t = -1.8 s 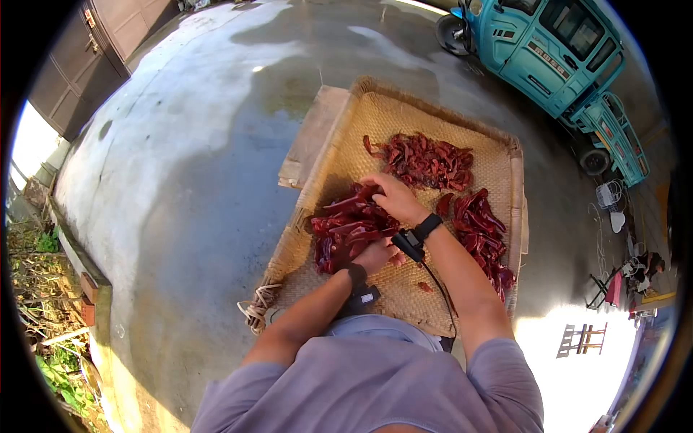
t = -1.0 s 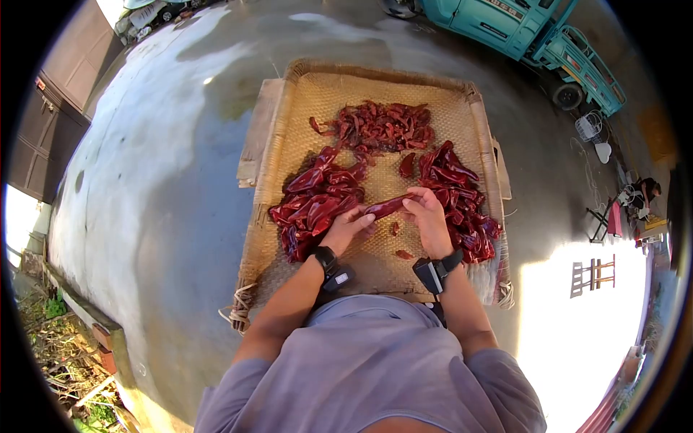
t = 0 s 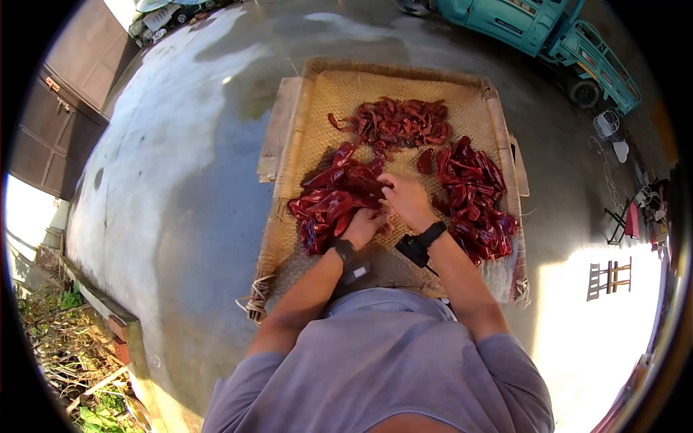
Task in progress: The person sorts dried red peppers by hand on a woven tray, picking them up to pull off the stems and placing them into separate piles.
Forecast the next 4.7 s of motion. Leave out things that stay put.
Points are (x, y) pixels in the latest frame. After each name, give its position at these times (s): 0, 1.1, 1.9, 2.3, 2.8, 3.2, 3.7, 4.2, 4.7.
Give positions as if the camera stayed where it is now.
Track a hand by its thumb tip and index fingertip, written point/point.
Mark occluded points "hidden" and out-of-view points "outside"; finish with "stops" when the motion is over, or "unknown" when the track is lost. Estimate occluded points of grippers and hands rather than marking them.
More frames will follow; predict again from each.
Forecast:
dried red pepper: hidden hidden (341, 198) (386, 204) (487, 195) hidden hidden hidden hidden
pointed dried red pepper: hidden hidden hidden hidden hidden (358, 189) (353, 188) (386, 203) (483, 181)
left hand: (387, 215)/(390, 214) (377, 214)/(379, 208) (348, 206)/(341, 191) (386, 201)/(380, 191) (347, 205)/(344, 191) (366, 195)/(359, 184) (345, 179)/(340, 168) (379, 198)/(372, 185) (329, 182)/(324, 163)
right hand: (386, 190)/(383, 179) (368, 210)/(363, 200) (441, 200)/(442, 185) (395, 215)/(394, 200) (486, 198)/(493, 185) (393, 221)/(394, 201) (387, 212)/(389, 204) (416, 188)/(414, 183) (483, 186)/(489, 173)

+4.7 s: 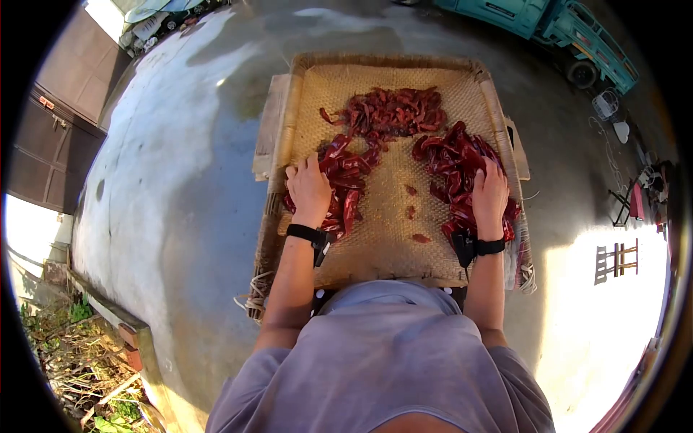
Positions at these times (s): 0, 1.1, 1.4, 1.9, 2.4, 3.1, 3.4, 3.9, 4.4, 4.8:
dried red pepper: hidden (494, 176) (466, 173) hidden hidden hidden hidden hidden hidden hidden
dried red pepper: hidden hidden (343, 147) (394, 176) (505, 183) hidden hidden hidden hidden hidden
tapered dried red pepper: hidden hidden hidden hidden (400, 191) (443, 183) (499, 197) hidden hidden hidden
slender dried red pepper: hidden hidden hidden hidden (370, 161) (370, 161) (371, 160) (379, 158) (428, 172) (473, 154)
left hand: (322, 175)/(316, 157) (347, 166)/(345, 149) (347, 165)/(341, 159) (385, 183)/(378, 178) (386, 194)/(389, 188) (387, 197)/(387, 188) (371, 185)/(369, 173) (366, 182)/(369, 170) (367, 191)/(373, 179) (335, 166)/(333, 146)
right hand: (480, 171)/(485, 157) (493, 169)/(510, 161) (460, 177)/(472, 160) (404, 187)/(405, 171) (503, 180)/(509, 170) (457, 188)/(461, 177) (498, 196)/(506, 186) (449, 186)/(452, 171) (438, 176)/(430, 166) (468, 158)/(474, 145)

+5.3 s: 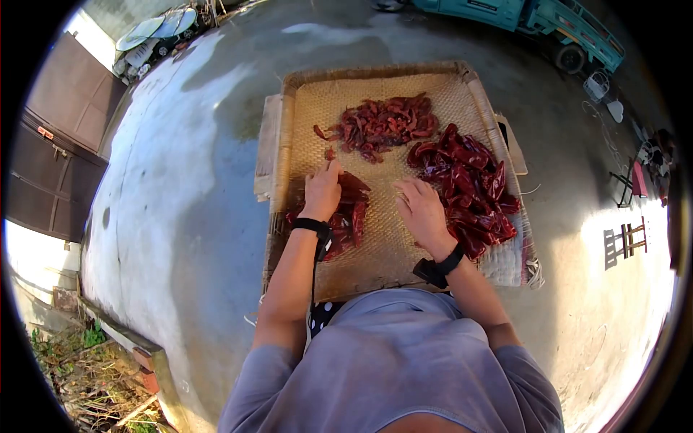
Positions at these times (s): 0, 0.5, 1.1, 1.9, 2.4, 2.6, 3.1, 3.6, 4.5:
dried red pepper: (349, 182) (382, 190) hidden hidden hidden hidden hidden hidden hidden
dried red pepper: hidden hidden (381, 205) (407, 186) hidden hidden hidden hidden hidden
dried red pepper: hidden hidden hidden hidden (395, 210) (438, 178) hidden hidden hidden
dark dried red pepper: hidden hidden hidden (371, 197) (369, 198) (369, 199) (385, 214) hidden hidden
dried red pepper: hidden hidden hidden hidden hidden hidden hidden (391, 222) (411, 216)
left hand: (337, 185)/(339, 171) (364, 206)/(359, 190) (372, 215)/(371, 199) (360, 202)/(362, 193) (374, 228)/(381, 225) (359, 221)/(364, 214) (373, 226)/(380, 220) (359, 208)/(358, 200) (375, 237)/(374, 226)
right hand: (399, 201)/(396, 182) (404, 200)/(400, 188) (390, 210)/(388, 192) (400, 212)/(399, 194) (402, 206)/(400, 193) (433, 181)/(435, 168) (396, 213)/(391, 201) (405, 227)/(401, 210) (412, 219)/(408, 210)

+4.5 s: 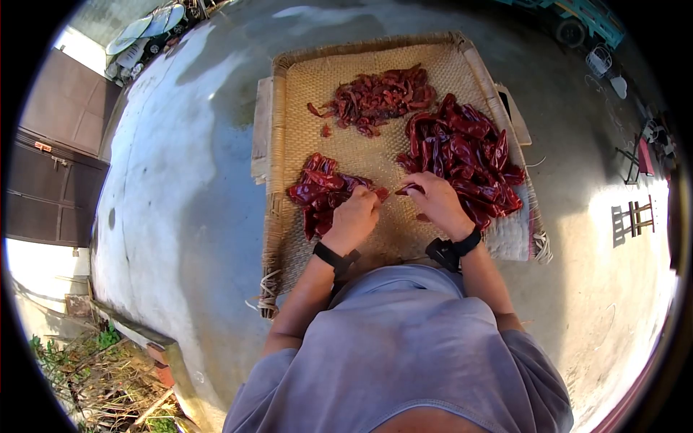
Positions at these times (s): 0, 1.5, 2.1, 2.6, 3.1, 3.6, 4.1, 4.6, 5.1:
dried red pepper: (376, 193) (394, 190) hidden hidden hidden hidden hidden hidden hidden
broad dried red pepper: hidden hidden (382, 189) (449, 163) (452, 162) (452, 162) hidden hidden hidden
dark dried red pepper: hidden hidden (352, 161) (358, 161) (365, 171) (394, 183) (430, 161) hidden hidden
dried red pepper: hidden hidden hidden hidden hidden hidden (309, 186) (368, 202) (457, 148)
left hand: (375, 212)/(373, 200) (385, 200)/(386, 187) (395, 186)/(389, 188) (354, 171)/(353, 154) (361, 178)/(359, 163) (381, 195)/(375, 178) (308, 199)/(308, 183) (368, 214)/(364, 202) (330, 185)/(322, 173)
right hand: (411, 191)/(406, 182) (398, 194)/(395, 176) (415, 193)/(411, 170) (458, 173)/(465, 151) (423, 185)/(422, 165) (405, 186)/(398, 170) (429, 169)/(430, 147) (379, 203)/(372, 184) (450, 153)/(465, 129)

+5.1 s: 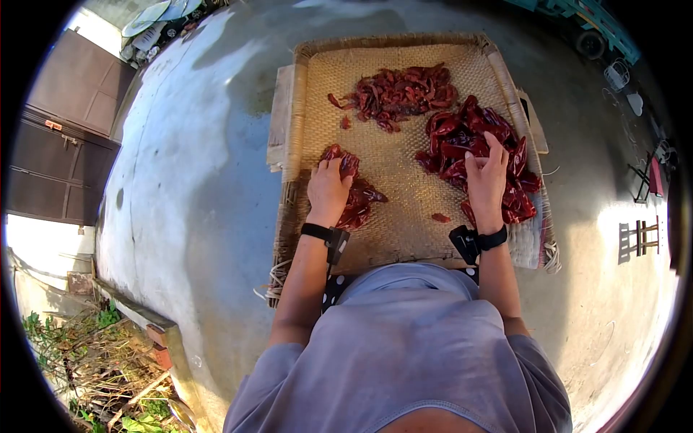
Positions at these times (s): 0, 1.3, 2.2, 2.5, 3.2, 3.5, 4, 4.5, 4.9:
dried red pepper: (346, 167) (373, 179) (452, 167) hidden hidden hidden hidden hidden hidden
dark glossy dried pepper: hidden (391, 196) (388, 196) (412, 189) (415, 196) (459, 172) (503, 175) hidden hidden
dried red pepper: hidden (325, 215) (325, 215) (325, 215) (325, 215) (325, 209) (325, 201) (401, 209) (486, 166)
left hand: (347, 178)/(341, 164) (382, 181)/(377, 169) (370, 189)/(366, 183) (396, 197)/(397, 181) (407, 209)/(408, 186) (348, 199)/(340, 180) (324, 207)/(321, 191) (400, 207)/(398, 192) (359, 220)/(352, 190)
right hand: (471, 155)/(488, 132) (442, 169)/(450, 147) (445, 173)/(449, 151) (421, 198)/(414, 179) (421, 194)/(417, 177) (466, 171)/(463, 156) (499, 175)/(502, 164) (409, 199)/(407, 182) (483, 158)/(487, 150)

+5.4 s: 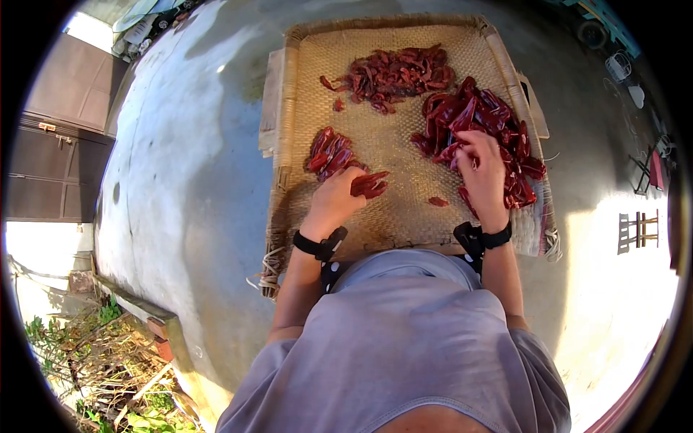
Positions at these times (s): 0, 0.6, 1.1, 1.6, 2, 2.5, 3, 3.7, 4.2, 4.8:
glossy dried red pepper: (368, 180) (404, 183) (418, 179) (509, 156) hidden hidden hidden hidden hidden hidden
short pointed dried red pepper: (372, 191) (397, 208) (410, 199) (410, 199) (412, 196) (469, 147) hidden hidden hidden hidden
flat purplish dried pepper: hidden (350, 178) (350, 178) (353, 172) (351, 170) (395, 176) (393, 178) (401, 179) (397, 188) (482, 142)
left hand: (362, 198)/(360, 176) (400, 197)/(397, 176) (398, 196)/(395, 180) (350, 192)/(349, 181) (345, 185)/(343, 176) (380, 188)/(384, 178) (375, 185)/(380, 175) (385, 189)/(389, 178) (389, 192)/(393, 182) (340, 172)/(333, 162)
right hand: (461, 154)/(461, 135) (407, 186)/(398, 168) (426, 179)/(423, 171) (508, 150)/(510, 141) (424, 205)/(421, 184) (463, 154)/(470, 126) (486, 147)/(500, 127) (515, 129)/(519, 125) (407, 188)/(401, 175) (473, 144)/(486, 130)

